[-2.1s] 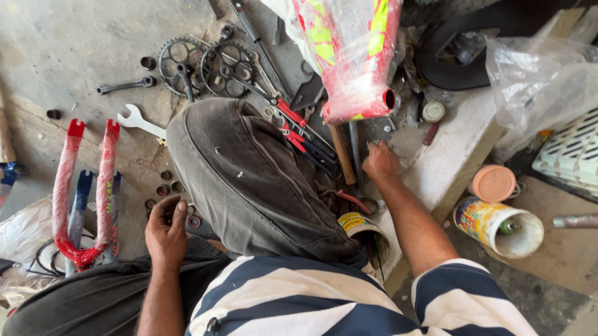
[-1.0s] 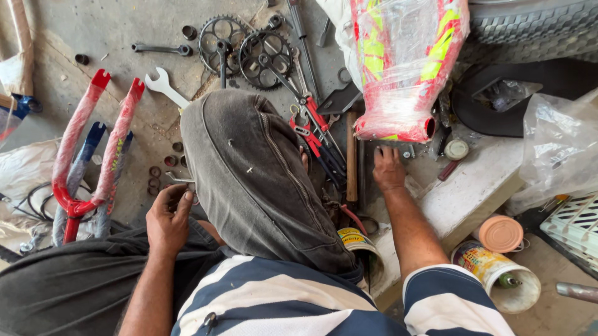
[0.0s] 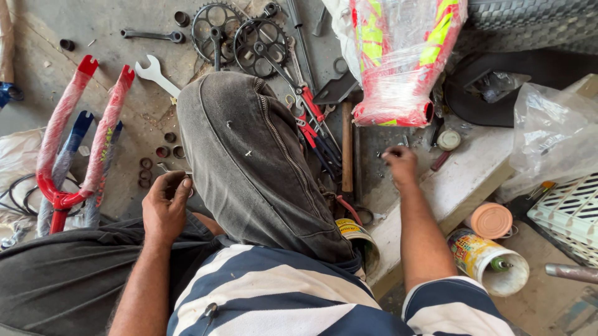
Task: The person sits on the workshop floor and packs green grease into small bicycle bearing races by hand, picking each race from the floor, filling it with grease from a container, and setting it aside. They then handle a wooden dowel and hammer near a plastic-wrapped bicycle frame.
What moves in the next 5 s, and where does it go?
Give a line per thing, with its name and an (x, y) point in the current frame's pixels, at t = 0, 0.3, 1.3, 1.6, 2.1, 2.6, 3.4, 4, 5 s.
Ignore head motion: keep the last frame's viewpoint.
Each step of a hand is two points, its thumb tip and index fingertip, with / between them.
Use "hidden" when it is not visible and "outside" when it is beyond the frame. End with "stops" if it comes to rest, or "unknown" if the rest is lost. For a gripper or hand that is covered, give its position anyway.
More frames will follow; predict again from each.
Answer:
bunch of small bearing races: (170, 191) (168, 194) hidden hidden hidden (326, 210) (318, 193) (323, 190) (326, 190)
left hand: (188, 181)/(183, 175) (186, 182)/(180, 176) (169, 171)/(170, 163) (259, 194)/(280, 193) (337, 163)/(348, 196) (329, 169)/(333, 210) (321, 157)/(329, 190) (326, 159)/(335, 187) (329, 159)/(338, 185)
right hand: (384, 146)/(386, 141) (374, 147)/(374, 147) (388, 156)/(387, 151) (382, 177)/(372, 170) (360, 214)/(349, 200) (321, 204)/(312, 204) (361, 153)/(364, 146) (348, 159)/(360, 147) (353, 151)/(351, 151)

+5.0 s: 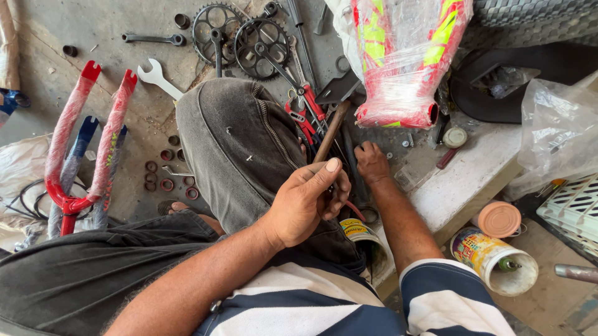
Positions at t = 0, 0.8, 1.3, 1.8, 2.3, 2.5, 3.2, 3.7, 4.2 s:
left hand: (332, 162)/(341, 188) (339, 156)/(348, 187) (335, 157)/(345, 189) (336, 159)/(346, 191) (336, 157)/(346, 186) (343, 154)/(356, 178) (342, 156)/(354, 186) (343, 155)/(355, 179) (328, 162)/(336, 190)
right hand: (357, 150)/(355, 150) (382, 150)/(387, 145) (339, 183)/(338, 165) (349, 147)/(349, 135) (356, 153)/(358, 149) (373, 173)/(376, 168) (387, 170)/(385, 165) (391, 167)/(392, 163) (365, 148)/(370, 145)

